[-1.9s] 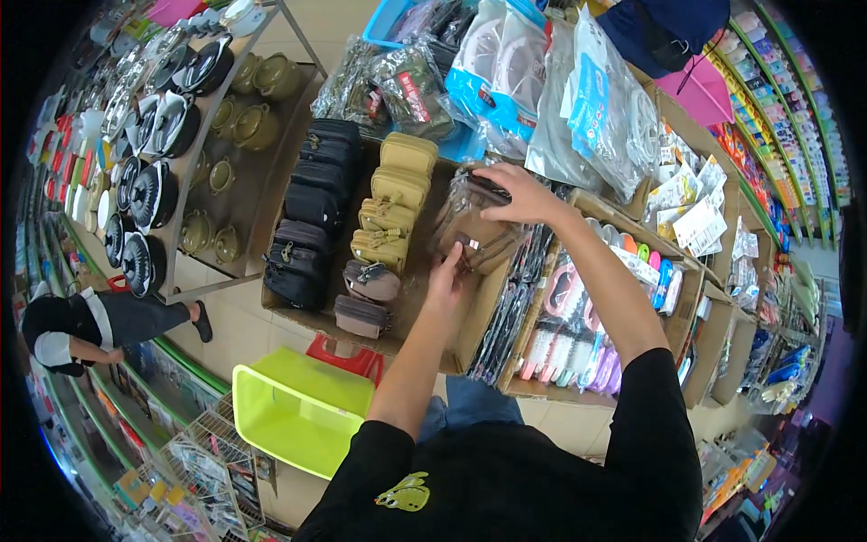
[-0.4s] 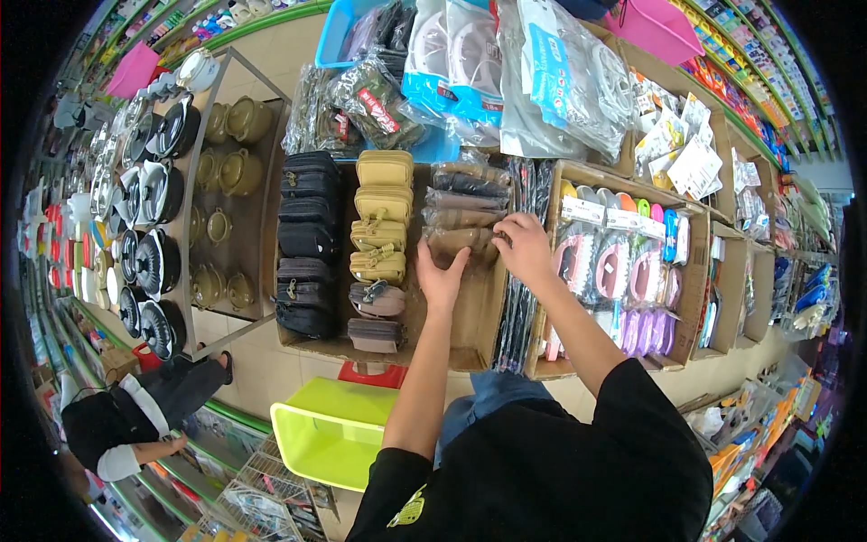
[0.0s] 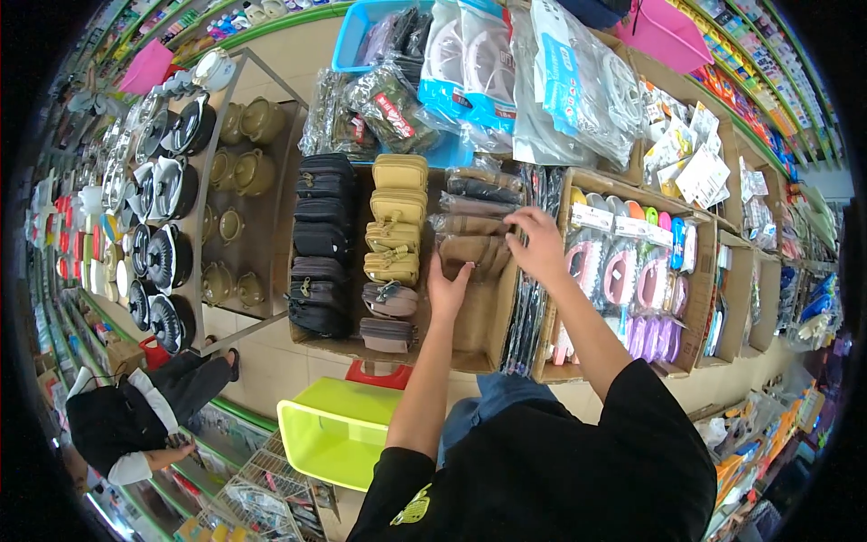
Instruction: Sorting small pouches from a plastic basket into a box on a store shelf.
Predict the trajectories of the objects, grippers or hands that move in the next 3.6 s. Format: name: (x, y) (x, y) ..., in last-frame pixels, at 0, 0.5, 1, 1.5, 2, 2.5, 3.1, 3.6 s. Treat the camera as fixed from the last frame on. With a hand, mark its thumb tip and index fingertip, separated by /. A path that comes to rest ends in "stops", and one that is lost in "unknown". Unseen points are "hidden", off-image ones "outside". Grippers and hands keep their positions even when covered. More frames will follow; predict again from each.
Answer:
left hand: (471, 264)/(440, 243) (467, 265)/(441, 241) (427, 348)/(415, 336) (387, 416)/(382, 409) (404, 425)/(400, 421) (404, 420)/(399, 416) stops
right hand: (511, 235)/(512, 221) (520, 204)/(518, 194) (452, 305)/(450, 307) (438, 282)/(432, 290) (443, 271)/(440, 274) (440, 266)/(432, 270) (436, 280)/(431, 284) (434, 280)/(425, 287)

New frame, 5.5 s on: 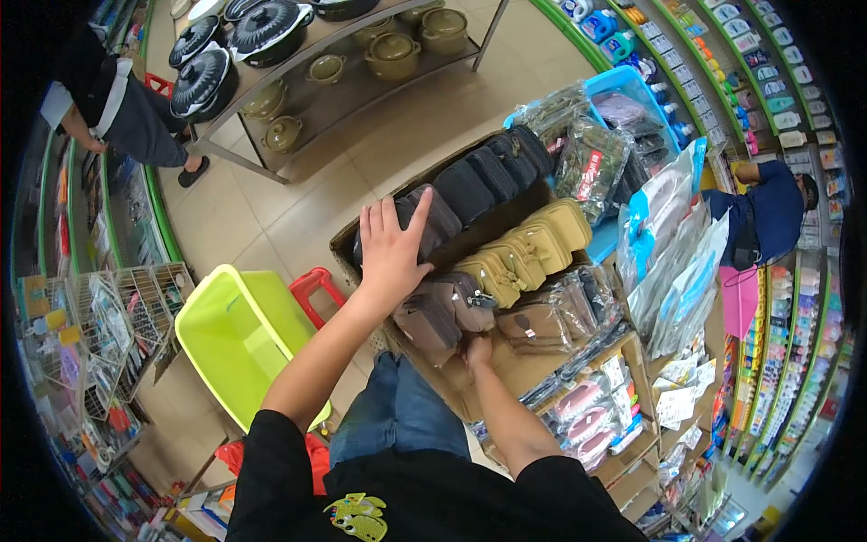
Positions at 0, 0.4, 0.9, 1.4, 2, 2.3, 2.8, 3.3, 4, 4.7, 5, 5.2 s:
left hand: (434, 262)/(435, 189) (475, 227)/(474, 151) (466, 220)/(454, 156) (496, 201)/(506, 138) (522, 195)/(543, 131) (522, 183)/(530, 135) (515, 191)/(537, 132) (503, 201)/(534, 135) (467, 237)/(464, 154) (452, 246)/(442, 182) (446, 241)/(438, 180) (449, 240)/(441, 175)
right hand: (471, 324)/(464, 336) (455, 330)/(448, 339) (447, 329)/(440, 344) (451, 328)/(445, 342) (447, 324)/(441, 346) (445, 326)/(438, 344) (448, 326)/(441, 347) (445, 328)/(440, 345) (459, 329)/(453, 337) (464, 333)/(459, 331) (466, 331)/(461, 328) (470, 328)/(461, 331)

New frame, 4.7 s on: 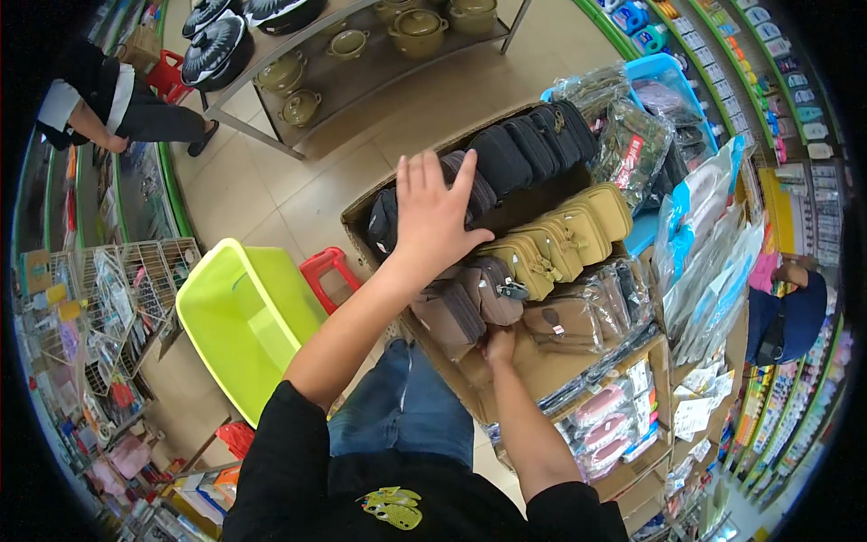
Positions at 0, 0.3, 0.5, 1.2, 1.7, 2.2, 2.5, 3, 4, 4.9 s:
olive green pouch: hidden hidden hidden hidden hidden (294, 328) (304, 321) (312, 320) (290, 334) (357, 441)
plastic-wrapped khaki pouch: hidden hidden hidden hidden hidden (311, 357) (311, 357) (316, 353) (303, 368) (402, 492)
left hand: (481, 226)/(473, 151) (474, 220)/(468, 149) (478, 219)/(472, 143) (431, 252)/(412, 173) (401, 275)/(363, 225) (283, 334)/(275, 333) (314, 328)/(307, 330) (322, 333)/(307, 335) (303, 340)/(272, 334) (353, 464)/(341, 421)
right hand: (486, 324)/(481, 322) (488, 322)/(483, 319) (493, 319)/(483, 321) (494, 325)/(484, 324) (509, 321)/(497, 329) (522, 312)/(511, 329) (524, 310)/(513, 331) (527, 307)/(514, 328) (523, 303)/(511, 324) (463, 440)/(448, 428)

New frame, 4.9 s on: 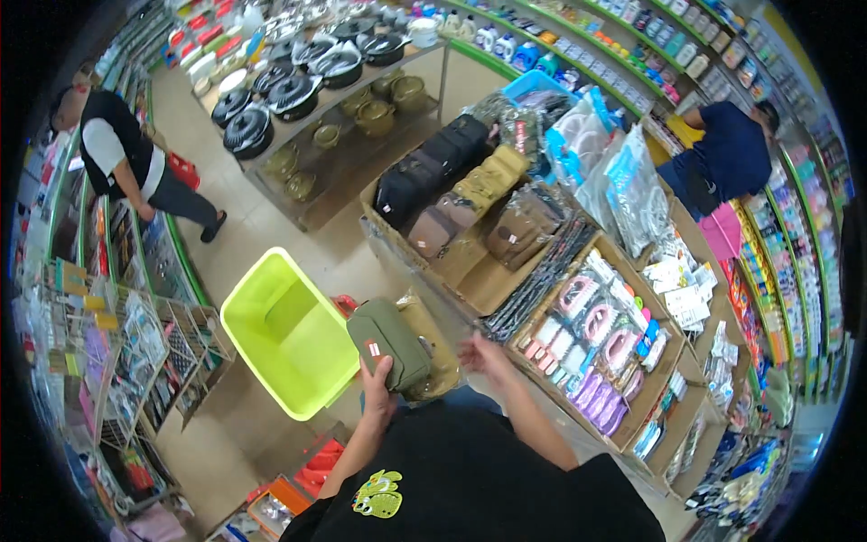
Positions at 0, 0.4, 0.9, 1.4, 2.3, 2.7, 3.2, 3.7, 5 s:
olive green pouch: (389, 343) (450, 333) (473, 294) (455, 245) (516, 245) (515, 243) (506, 221) (496, 189) (496, 189)
plastic-wrapped khaki pouch: (431, 347) (500, 342) (525, 303) (500, 240) (522, 214) (520, 213) (513, 201) stops
left hand: (388, 359)/(374, 339) (436, 343)/(421, 319) (455, 315)/(437, 286) (430, 304)/(423, 263) (487, 288)/(489, 250) (484, 288)/(476, 238) (484, 289)/(476, 244) (417, 217)/(414, 214) (437, 229)/(432, 221)
right hand: (474, 333)/(461, 339) (473, 379)/(485, 354) (524, 323)/(541, 303) (508, 236)/(506, 221) (534, 236)/(533, 226) (527, 248)/(522, 231) (507, 261)/(507, 249) (474, 245)/(482, 247) (475, 215)/(490, 227)

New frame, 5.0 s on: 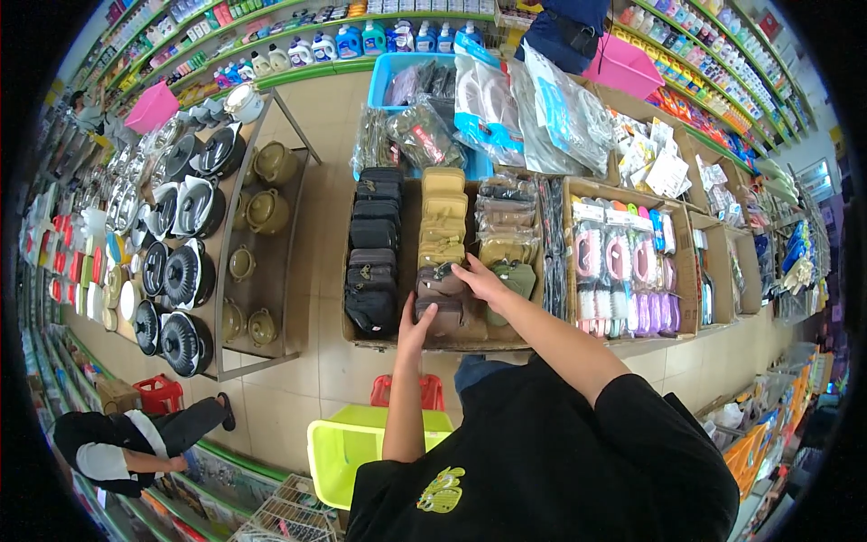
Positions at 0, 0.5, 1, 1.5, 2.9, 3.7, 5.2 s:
left hand: (433, 305)/(415, 293) (433, 307)/(416, 295) (434, 306)/(416, 294) (433, 307)/(415, 296) (432, 306)/(415, 292) (412, 291)/(411, 280) (397, 293)/(360, 267)
right hand: (455, 265)/(469, 255) (455, 221)/(459, 192) (450, 229)/(454, 195) (454, 247)/(458, 210) (450, 292)/(456, 255) (451, 306)/(470, 276) (500, 321)/(499, 308)

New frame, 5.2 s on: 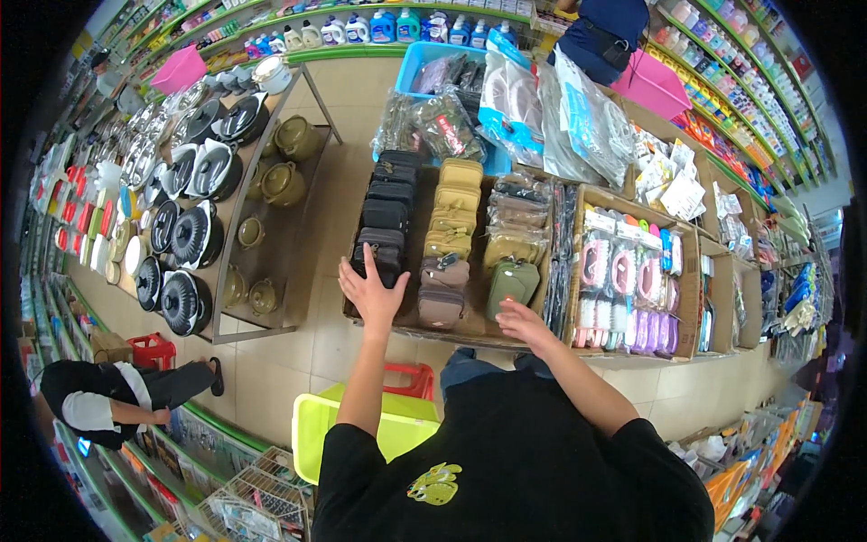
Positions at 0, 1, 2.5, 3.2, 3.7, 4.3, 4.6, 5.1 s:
left hand: (401, 276)/(368, 245) (486, 253)/(466, 248) (502, 199)/(499, 184) (492, 192)/(499, 184) (495, 190)/(495, 182) (488, 213)/(485, 202) (487, 214)/(490, 209) (495, 231)/(494, 220)
right hand: (499, 316)/(500, 304) (511, 338)/(512, 323) (544, 216)/(540, 198) (533, 206)/(537, 195) (540, 205)/(538, 194) (535, 217)/(539, 210) (537, 232)/(535, 225) (534, 250)/(536, 236)

